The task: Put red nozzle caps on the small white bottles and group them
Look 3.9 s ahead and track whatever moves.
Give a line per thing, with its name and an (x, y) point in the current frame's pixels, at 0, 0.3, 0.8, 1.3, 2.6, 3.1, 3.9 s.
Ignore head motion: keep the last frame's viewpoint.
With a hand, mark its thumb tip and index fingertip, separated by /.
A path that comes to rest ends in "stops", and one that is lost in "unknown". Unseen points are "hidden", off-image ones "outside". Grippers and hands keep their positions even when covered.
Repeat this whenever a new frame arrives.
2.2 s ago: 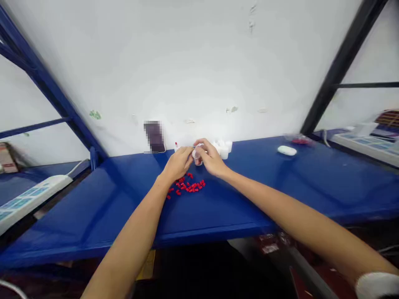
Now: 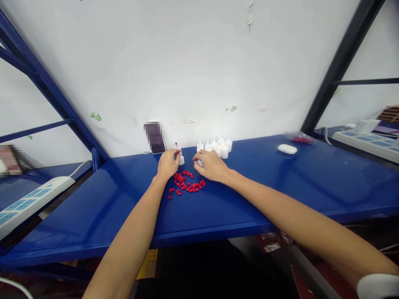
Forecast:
small white nozzle bottle: (181, 159) (192, 151) (196, 152) (196, 155) (186, 157) hidden hidden
left hand: (180, 154)/(181, 152) (188, 145)/(188, 148) (197, 155)/(199, 158) (191, 158)/(192, 162) (185, 152)/(184, 156) (195, 158)/(197, 164) (180, 157)/(181, 164)
right hand: (196, 162)/(193, 163) (196, 157)/(192, 146) (195, 150)/(197, 148) (187, 161)/(193, 158) (194, 162)/(192, 160) (191, 153)/(191, 151) (201, 154)/(193, 150)

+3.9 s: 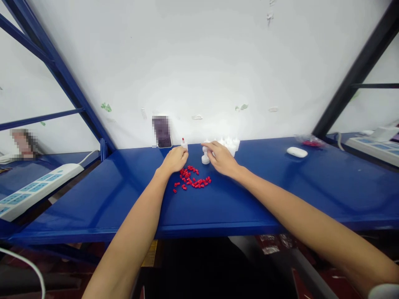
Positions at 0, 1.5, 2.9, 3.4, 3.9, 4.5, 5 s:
small white bottle with red cap: (205, 159) (197, 152) (197, 152) (197, 152) (197, 151) (196, 153) (200, 153)
left hand: (186, 153)/(187, 159) (183, 139)/(183, 139) (185, 159)/(180, 167) (189, 157)/(185, 165) (196, 147)/(196, 147) (192, 147)/(191, 154) (196, 156)/(201, 151)
right hand: (209, 150)/(201, 146) (207, 152)/(204, 149) (209, 147)/(205, 145) (208, 153)/(204, 150) (215, 151)/(211, 151) (194, 157)/(196, 147) (193, 158)/(196, 151)

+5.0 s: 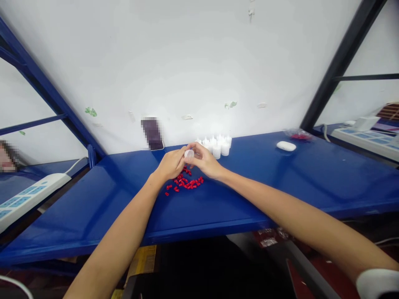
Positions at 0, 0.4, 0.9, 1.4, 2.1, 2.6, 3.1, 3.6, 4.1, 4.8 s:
small white bottle with red cap: (189, 154) (189, 156) (189, 156) (189, 157) (189, 156) (186, 152) (197, 151) hidden hidden hidden
left hand: (188, 157)/(192, 152) (188, 161)/(190, 156) (174, 150)/(174, 157) (183, 164)/(186, 161) (181, 156)/(183, 151) (187, 155)/(188, 156) (174, 152)/(176, 159) (181, 164)/(184, 165) (181, 158)/(185, 166) (183, 160)/(186, 165)
right hand: (183, 160)/(187, 152) (181, 165)/(185, 156) (192, 153)/(193, 156) (193, 161)/(190, 157) (190, 162)/(188, 158) (186, 150)/(183, 154) (189, 152)/(191, 153) (201, 157)/(198, 157) (200, 163)/(200, 163) (213, 154)/(212, 149)

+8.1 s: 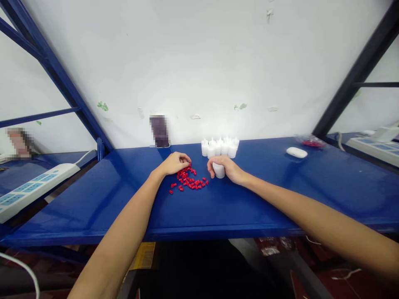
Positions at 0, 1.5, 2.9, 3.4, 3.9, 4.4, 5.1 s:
stack of white nozzle bottle tops: (219, 169) (217, 167) (214, 163) (214, 161) (217, 165) stops
left hand: (189, 164)/(191, 164) (214, 165)/(218, 165) (195, 163)/(194, 165) (212, 159)/(209, 158) (211, 162)/(212, 163) (214, 165)/(217, 164) (176, 150)/(174, 152)
right hand: (211, 160)/(209, 172) (209, 160)/(213, 170) (213, 157)/(210, 165) (212, 153)/(213, 166) (208, 158)/(215, 170) (210, 161)/(219, 170) (210, 157)/(215, 168)

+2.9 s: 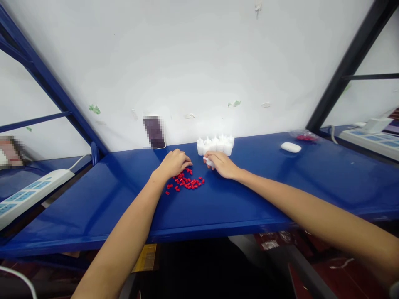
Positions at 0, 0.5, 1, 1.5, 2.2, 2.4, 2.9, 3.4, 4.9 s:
left hand: (191, 163)/(190, 165) (207, 159)/(204, 157) (206, 161)/(207, 162) (209, 164)/(212, 163) (171, 151)/(170, 153) (170, 150)/(167, 151) (176, 167)/(175, 166) (201, 161)/(202, 160) (206, 171)/(211, 168)
right hand: (208, 157)/(205, 164) (206, 152)/(209, 165) (202, 158)/(211, 169) (205, 161)/(214, 169) (205, 157)/(210, 167) (206, 157)/(209, 167) (204, 159)/(207, 170) (207, 155)/(211, 171) (205, 165)/(207, 171)

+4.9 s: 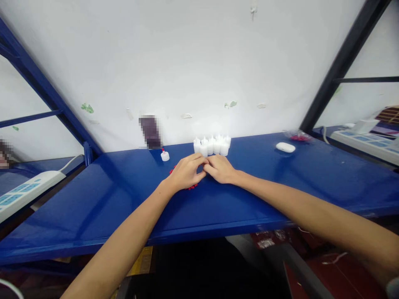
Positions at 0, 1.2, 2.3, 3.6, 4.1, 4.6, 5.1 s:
white nozzle top with red cap: hidden hidden hidden hidden (204, 154) (161, 144) (164, 149)
left hand: (203, 171)/(208, 168) (162, 149)/(162, 140) (190, 162)/(190, 163) (204, 167)/(209, 166) (202, 159)/(204, 159) (158, 142)/(159, 141) (161, 146)/(163, 143)
right hand: (203, 165)/(204, 171) (207, 162)/(205, 166) (200, 160)/(200, 171) (203, 165)/(207, 172) (203, 159)/(200, 157) (202, 164)/(199, 164) (225, 139)/(222, 138)

